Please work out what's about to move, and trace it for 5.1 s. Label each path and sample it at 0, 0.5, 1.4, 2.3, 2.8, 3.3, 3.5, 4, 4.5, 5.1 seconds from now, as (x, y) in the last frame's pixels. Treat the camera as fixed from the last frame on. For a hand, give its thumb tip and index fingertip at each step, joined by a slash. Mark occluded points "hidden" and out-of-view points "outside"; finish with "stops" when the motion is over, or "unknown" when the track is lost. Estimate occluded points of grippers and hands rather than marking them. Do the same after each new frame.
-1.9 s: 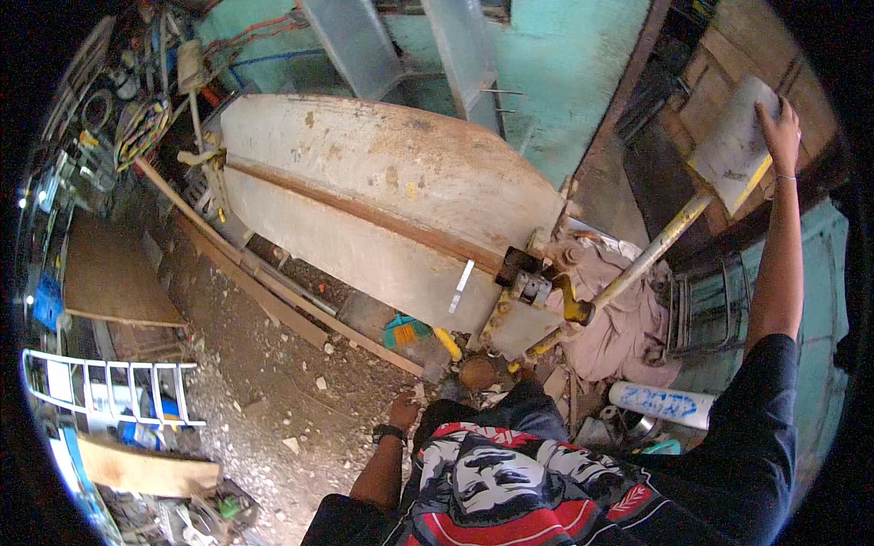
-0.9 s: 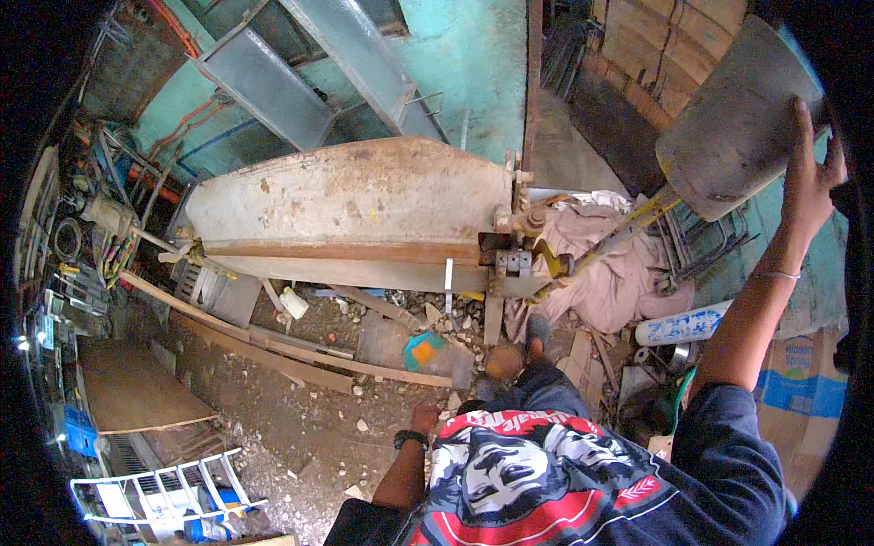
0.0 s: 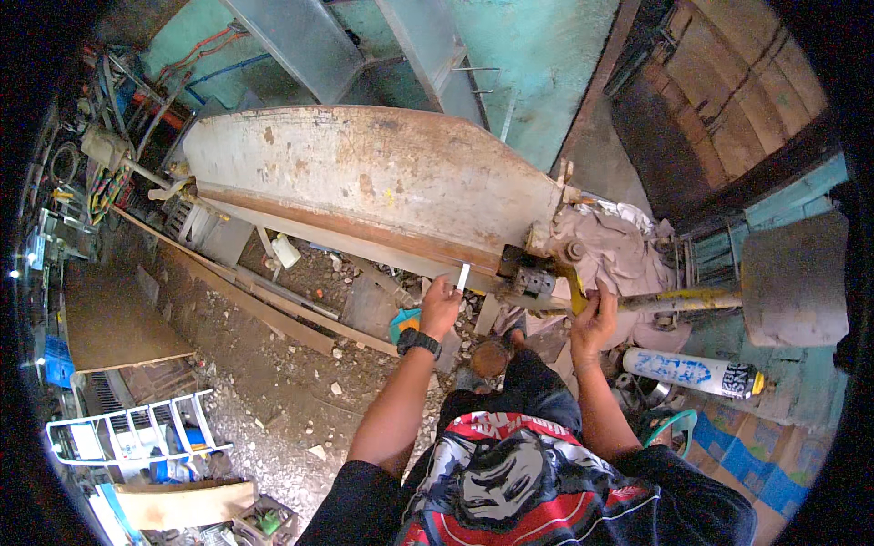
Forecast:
thin metal strip: (462, 280) (461, 275) (467, 262) (460, 277) (459, 278) (460, 271) stops
yellow clamp lever: (578, 293) (592, 226) (584, 196) (591, 184) stops
left hand: (459, 291)/(450, 277) (468, 283)/(461, 276) (474, 281)/(462, 276) (470, 305)/(455, 297) (468, 301)/(462, 292) (473, 289)/(465, 285) stops
right hand: (594, 295)/(598, 279) (614, 206)/(619, 193) (589, 177)/(598, 170) (589, 173)/(596, 173) (591, 172)/(598, 166) (585, 169)/(594, 165) (585, 167)/(594, 165) (589, 176)/(593, 172) (590, 169)/(601, 161) (586, 171)/(596, 164)

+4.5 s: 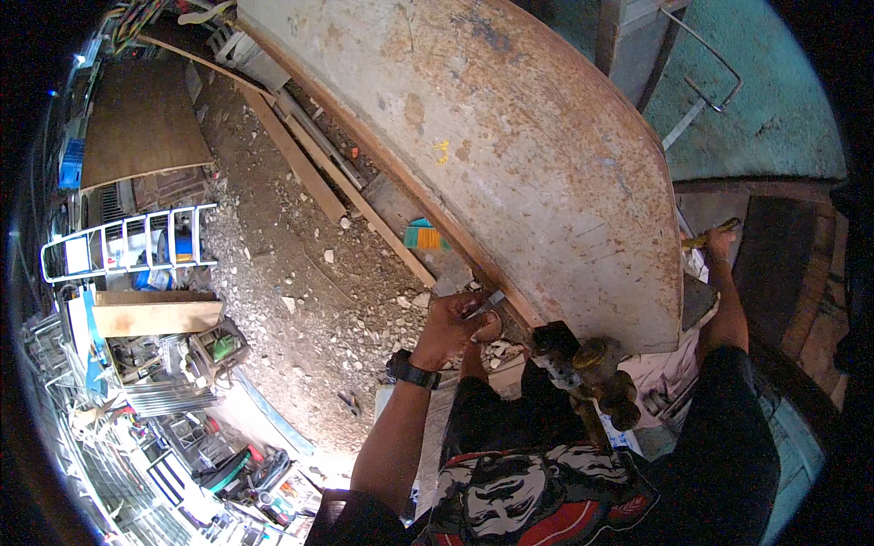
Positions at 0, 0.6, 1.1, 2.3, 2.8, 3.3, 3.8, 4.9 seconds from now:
thin metal strip: (486, 304) (484, 305) (487, 304) (489, 303) (494, 295) (467, 307) stops
yellow clamp lever: (706, 236) (699, 235) (699, 237) (696, 236) (699, 237) (694, 245) (683, 341) (575, 445)
left hand: (493, 316)/(490, 300) (494, 316)/(488, 300) (493, 319)/(489, 301) (489, 310)/(488, 315) (492, 299)/(490, 305) (387, 335)/(389, 326) (397, 402)/(400, 401) (358, 382)/(361, 375)
right hand: (708, 225)/(723, 225) (704, 225)/(717, 225) (704, 222)/(721, 226) (700, 227)/(711, 227) (704, 228)/(715, 230) (729, 230)/(713, 232) (726, 361)/(719, 334) (572, 483)/(582, 467)

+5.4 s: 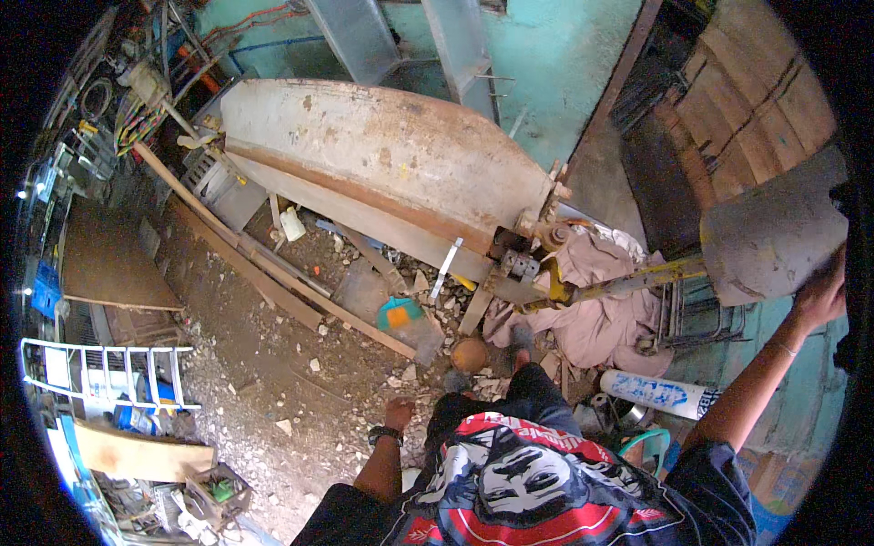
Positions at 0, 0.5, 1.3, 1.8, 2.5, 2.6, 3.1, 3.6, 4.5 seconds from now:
bending brake arm with cylindrical counterweight: (772, 232) (736, 183) (688, 135) (668, 143) (660, 147) (660, 147) (657, 151) (650, 158) (643, 167)
left hand: (412, 397)/(416, 396) (430, 402)/(431, 398) (492, 395)/(483, 391) (503, 398)/(487, 385) (509, 395)/(489, 388) (509, 395)/(489, 388) (511, 395)/(491, 389) (507, 405)/(491, 395) (528, 401)/(488, 398)

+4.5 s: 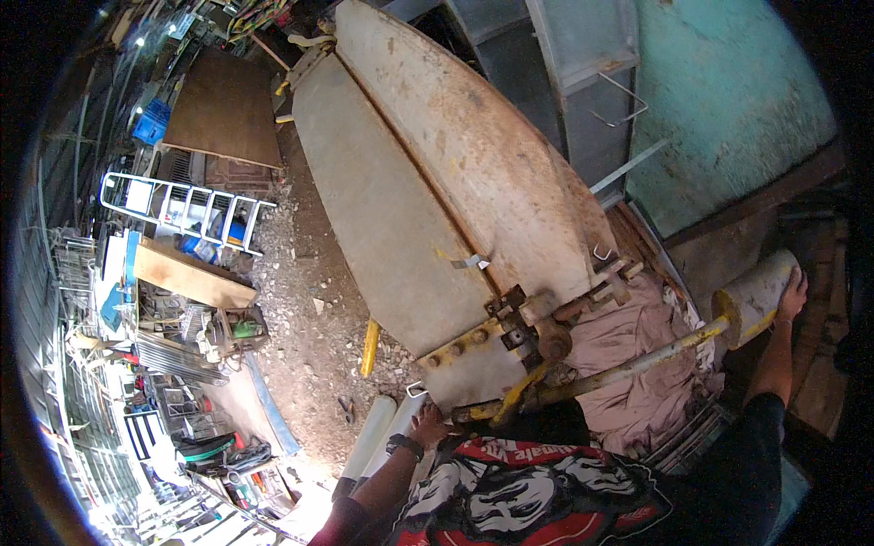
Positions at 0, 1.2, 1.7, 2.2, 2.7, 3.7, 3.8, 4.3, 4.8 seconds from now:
bending brake arm with cylindrical counterweight: (755, 299) (802, 307) hidden hidden hidden outside outside hidden hidden
thin metal strip: (470, 262) (470, 262) (470, 262) (470, 262) (470, 262) (470, 262) (470, 262) (450, 289) (446, 294)
yellow clamp lever: (519, 392) (519, 392) (519, 392) (519, 392) (519, 392) (585, 354) (596, 346) (678, 283) (670, 283)
left hand: (462, 431)/(442, 401) (474, 397)/(473, 380) (401, 346)/(404, 346) (386, 336)/(392, 330) (395, 323)/(399, 321) (459, 251)/(465, 256) (464, 249)/(467, 255) (488, 272)/(483, 281) (481, 279)/(483, 286)

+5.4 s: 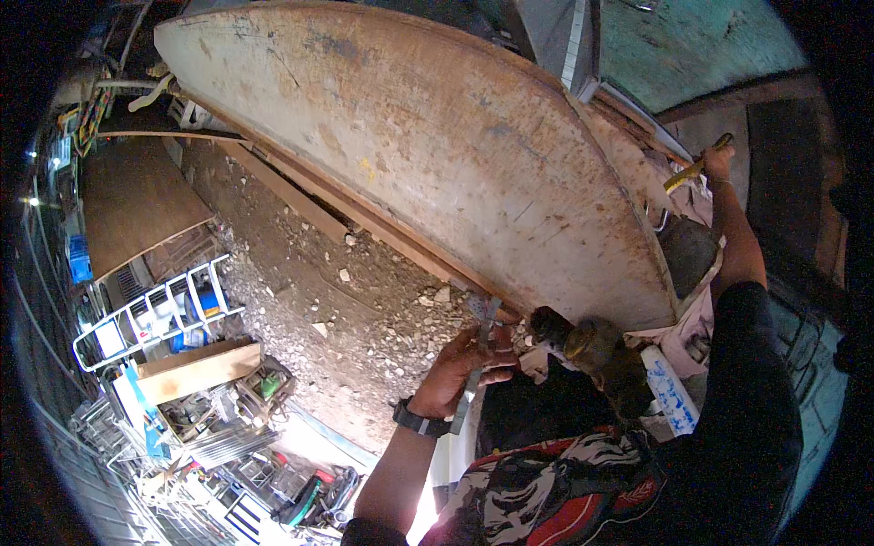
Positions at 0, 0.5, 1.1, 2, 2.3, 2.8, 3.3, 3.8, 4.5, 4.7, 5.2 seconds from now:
thin metal strip: (475, 369) (493, 366) (507, 358) (521, 326) (511, 333) (508, 326) (486, 301) (469, 293) (457, 279) (465, 283) (466, 282)
yellow clamp lever: (692, 168) (701, 166) (700, 163) (691, 176) (696, 162) (710, 163) (716, 158) (722, 142) (722, 150) (723, 153) (723, 157)
left hand: (489, 356)/(496, 327) (503, 373)/(501, 334) (517, 381)/(520, 351) (501, 343)/(510, 336) (502, 350)/(499, 338) (508, 341)/(504, 322) (494, 313)/(486, 302) (473, 304)/(463, 288) (459, 292)/(455, 277) (466, 300)/(463, 281) (465, 299)/(460, 276)
right hand: (705, 144)/(718, 144) (711, 146)/(723, 145) (708, 146)/(722, 142) (701, 157)/(709, 152) (700, 135)/(704, 132) (711, 149)/(728, 146) (714, 149)/(729, 146) (706, 145)/(724, 136) (710, 141)/(716, 140) (706, 143)/(714, 139) (711, 167)/(718, 163)

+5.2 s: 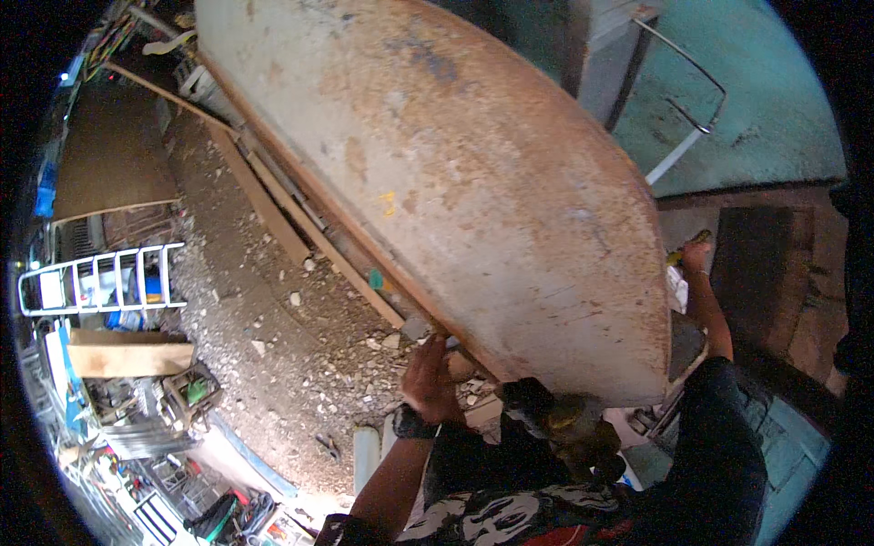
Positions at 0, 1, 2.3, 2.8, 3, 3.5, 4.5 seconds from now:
yellow clamp lever: (688, 247) hidden (700, 234) (697, 237) (701, 243) (696, 245) (710, 272)
right hand: (675, 255)/(683, 252) (677, 240)/(682, 242) (680, 240)/(689, 242) (685, 240)/(696, 241) (690, 243)/(702, 244) (687, 242)/(697, 242) (707, 265)/(718, 262)

